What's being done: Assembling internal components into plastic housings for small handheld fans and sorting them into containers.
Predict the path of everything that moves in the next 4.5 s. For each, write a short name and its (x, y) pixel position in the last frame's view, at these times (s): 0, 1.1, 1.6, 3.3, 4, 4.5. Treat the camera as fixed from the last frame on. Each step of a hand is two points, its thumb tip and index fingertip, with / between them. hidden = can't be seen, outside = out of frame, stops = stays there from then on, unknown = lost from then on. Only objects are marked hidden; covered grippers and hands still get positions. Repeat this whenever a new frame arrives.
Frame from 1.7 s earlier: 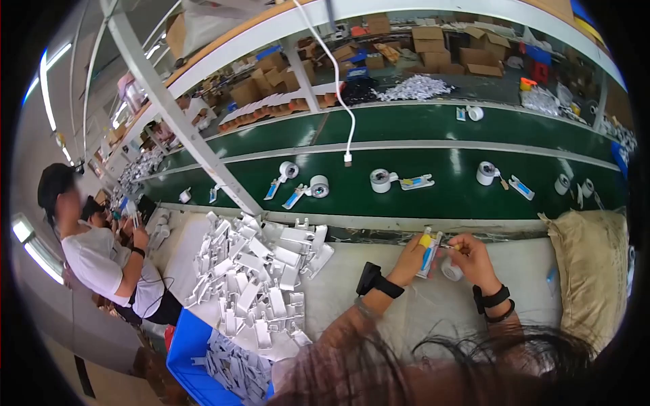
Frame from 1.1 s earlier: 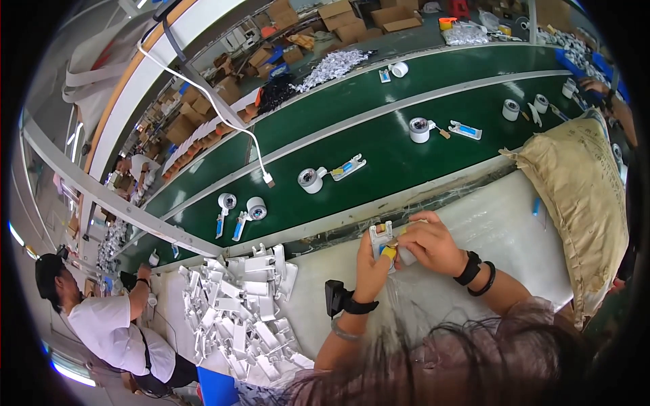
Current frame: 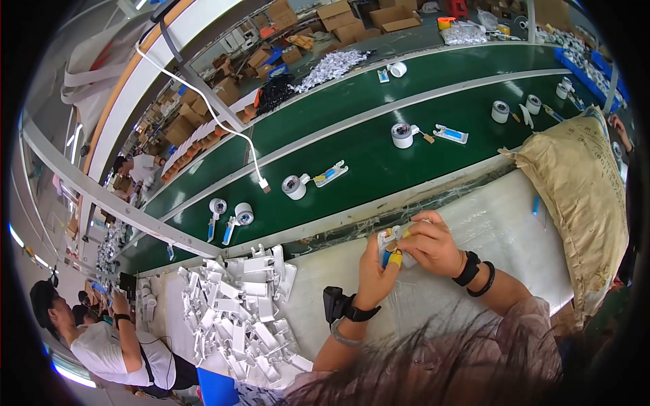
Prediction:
white handheld fan assembly with blue battery: (390, 249) (393, 243) (393, 243) (327, 185) stops
white handheld fan assembly with blue battery: (325, 177) (325, 177) (325, 177) (295, 190) (390, 208) (393, 208)
left hand: (396, 253)/(389, 232) (394, 246)/(393, 229) (392, 250)/(387, 228) (294, 192)/(289, 191) (374, 213)/(375, 203) (386, 217)/(385, 203)
right hand: (409, 249)/(401, 245) (407, 248)/(403, 244) (410, 248)/(403, 247) (414, 226)/(411, 220) (406, 246)/(397, 232) (416, 240)/(414, 232)

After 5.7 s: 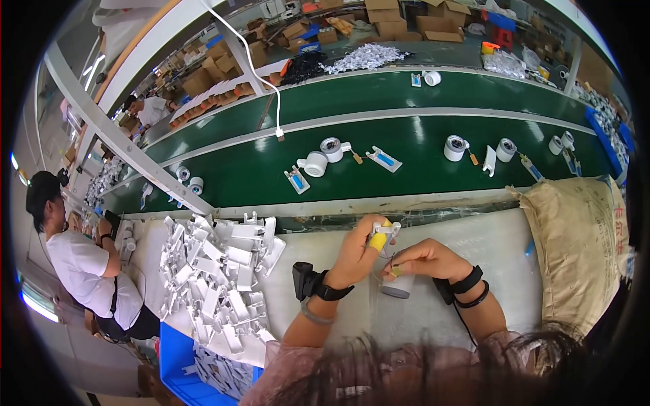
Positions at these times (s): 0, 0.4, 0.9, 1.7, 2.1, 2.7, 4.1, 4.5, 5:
white handheld fan assembly with blue battery: (385, 239) (396, 230) (402, 232) (421, 218) (424, 217) (432, 213) (447, 209) (441, 221) (396, 150)
white handheld fan assembly with blue battery: (381, 158) (381, 158) (381, 158) (381, 158) (381, 158) (381, 158) (381, 158) (381, 158) (334, 156)
left hand: (381, 237)/(385, 223) (387, 235)/(391, 223) (396, 236)/(399, 222) (407, 241)/(410, 219) (411, 240)/(411, 219) (417, 231)/(416, 213) (423, 227)/(426, 216) (409, 214)/(416, 211) (320, 158)/(310, 151)
right hand: (402, 269)/(393, 269) (406, 248)/(412, 243) (413, 236)/(417, 230) (419, 235)/(419, 233) (423, 233)/(422, 230) (427, 229)/(426, 228) (431, 229)/(433, 222) (425, 225)/(427, 216) (426, 226)/(425, 215)

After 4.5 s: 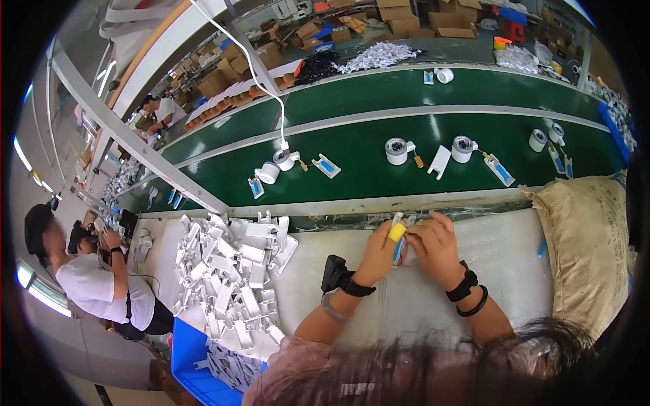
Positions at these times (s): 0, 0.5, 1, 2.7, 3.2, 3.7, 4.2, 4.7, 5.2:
white handheld fan assembly with blue battery: (399, 242) (350, 162) stops
white handheld fan assembly with blue battery: (324, 164) (323, 166) (294, 166) (421, 236) (435, 227) (443, 225) (448, 223) (448, 223) (452, 219)
left hand: (396, 226)/(405, 224) (318, 166)/(309, 160) (313, 171)/(304, 165) (413, 228)/(420, 222) (422, 239)/(429, 220) (427, 240)/(434, 221) (436, 238)/(437, 221) (432, 230)/(435, 221) (420, 202)/(435, 211)
right hand: (412, 239)/(413, 230) (414, 240)/(411, 229) (421, 238)/(416, 232) (436, 234)/(435, 230) (440, 237)/(440, 234) (443, 236)/(442, 232) (445, 233)/(445, 231) (443, 232)/(445, 227) (456, 219)/(463, 205)

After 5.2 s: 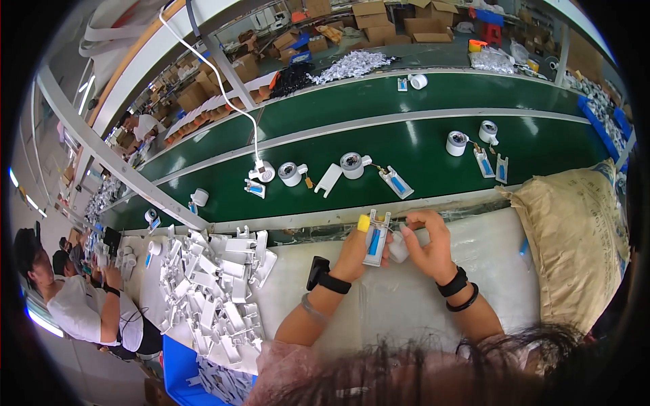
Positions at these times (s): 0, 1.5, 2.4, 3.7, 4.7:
white handheld fan assembly with blue battery: (377, 240) (295, 187) stops
white handheld fan assembly with blue battery: (328, 180) (370, 265) (363, 246) (358, 239) (358, 239)
left hand: (367, 218)/(385, 226) (357, 264)/(366, 258) (365, 239)/(372, 232) (377, 256)/(379, 236) (379, 255)/(379, 237)
right hand: (403, 234)/(409, 219) (394, 252)/(387, 237) (393, 250)/(390, 235) (390, 249)/(387, 247) (390, 251)/(387, 246)

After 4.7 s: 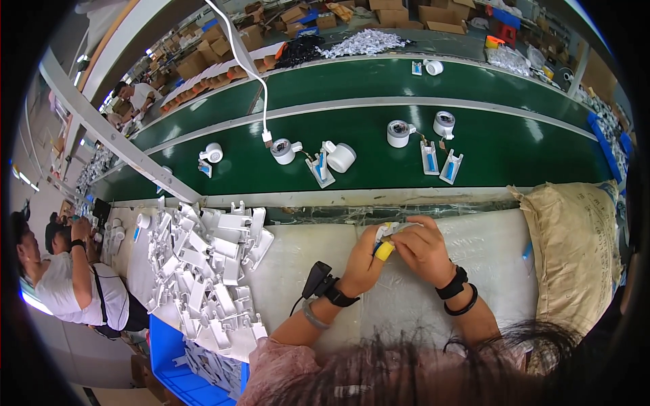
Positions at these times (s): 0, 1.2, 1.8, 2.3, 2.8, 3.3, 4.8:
white handheld fan assembly with blue battery: (384, 236) (330, 178) stops
white handheld fan assembly with blue battery: (319, 174) (295, 174) (267, 167) (408, 245) (383, 252) (376, 230) (401, 226)
left hand: (385, 246)/(387, 227) (280, 161)/(277, 163) (251, 145)/(259, 146) (391, 242)/(394, 229) (383, 246)/(390, 234) (386, 232)/(388, 215) (396, 234)/(403, 213)
right hand: (398, 244)/(396, 239) (396, 240)/(393, 229) (398, 240)/(394, 229) (401, 241)/(401, 225) (398, 244)/(394, 231) (400, 240)/(400, 234) (410, 230)/(412, 227)

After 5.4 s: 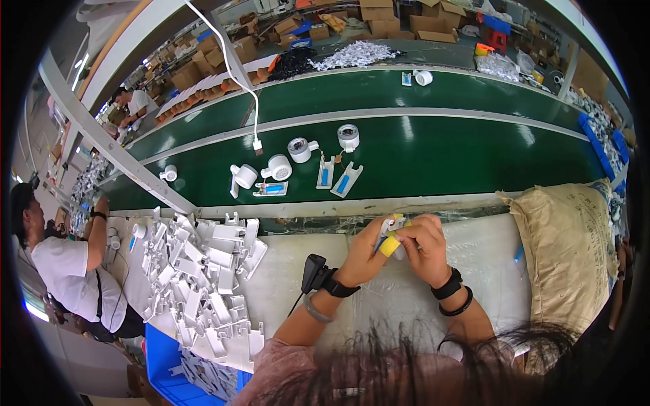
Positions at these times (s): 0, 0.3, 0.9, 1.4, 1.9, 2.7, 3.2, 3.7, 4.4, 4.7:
white handheld fan assembly with blue battery: (391, 231) (389, 230) (389, 197) (377, 188) stops
white handheld fan assembly with blue battery: (325, 173) (325, 173) (325, 173) (302, 170) (289, 167) (377, 261) (364, 235) (361, 235) (377, 238) (374, 238)
left hand: (393, 241)/(393, 218) (391, 238)/(393, 220) (373, 175)/(385, 176) (305, 169)/(290, 168) (286, 168)/(286, 155) (355, 260)/(356, 248) (364, 238)/(369, 221) (371, 229)/(374, 211) (378, 242)/(385, 226) (382, 243)/(385, 223)
right hand: (402, 237)/(402, 233) (400, 238)/(400, 234) (406, 230)/(409, 211) (399, 233)/(398, 217) (395, 236)/(394, 218) (384, 258)/(388, 253) (380, 258)/(374, 251) (395, 234)/(397, 232) stops

